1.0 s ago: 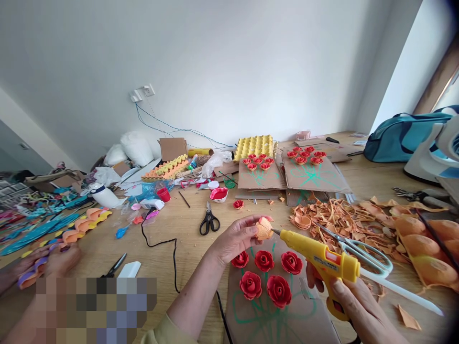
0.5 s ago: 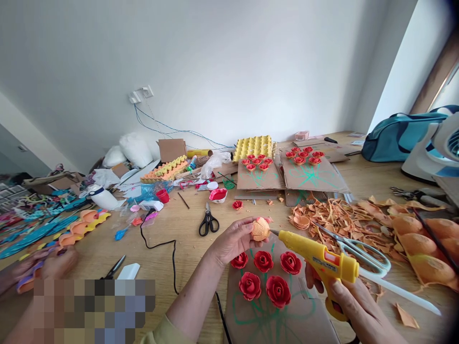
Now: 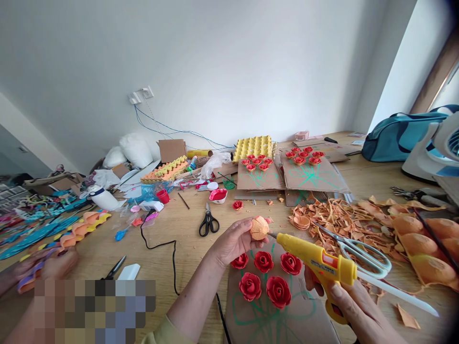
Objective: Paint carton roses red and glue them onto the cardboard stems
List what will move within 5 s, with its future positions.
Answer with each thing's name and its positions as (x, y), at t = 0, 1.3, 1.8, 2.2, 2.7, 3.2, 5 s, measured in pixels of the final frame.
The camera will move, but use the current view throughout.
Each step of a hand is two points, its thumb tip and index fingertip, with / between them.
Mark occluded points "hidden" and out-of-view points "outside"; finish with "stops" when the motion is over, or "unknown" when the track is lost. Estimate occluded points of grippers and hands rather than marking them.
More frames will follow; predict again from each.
yellow hot glue gun: (322, 265) (323, 265) (323, 265) (322, 266) (322, 262) (335, 255) (346, 249)
red carton rose: (259, 228) (262, 228) (262, 229) (263, 229) (261, 229) (262, 225) (273, 239)
left hand: (253, 222)/(268, 223) (257, 226)/(267, 221) (260, 229)/(266, 222) (260, 229)/(267, 222) (257, 226)/(267, 222) (267, 230)/(265, 217) (262, 251)/(268, 241)
right hand: (325, 285)/(312, 287) (325, 283)/(313, 285) (326, 282)/(315, 291) (323, 282)/(316, 288) (325, 278)/(313, 287) (337, 270)/(318, 288) (358, 262)/(319, 254)

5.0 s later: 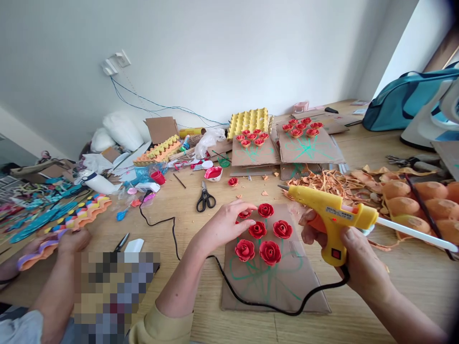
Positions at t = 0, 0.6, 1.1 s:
red carton rose: (282, 229) (284, 229) (264, 195)
left hand: (255, 221)/(261, 212) (286, 241)/(286, 232) (261, 197)/(265, 186)
right hand: (342, 223)/(307, 220) (342, 225)/(306, 223) (329, 228)/(308, 240)

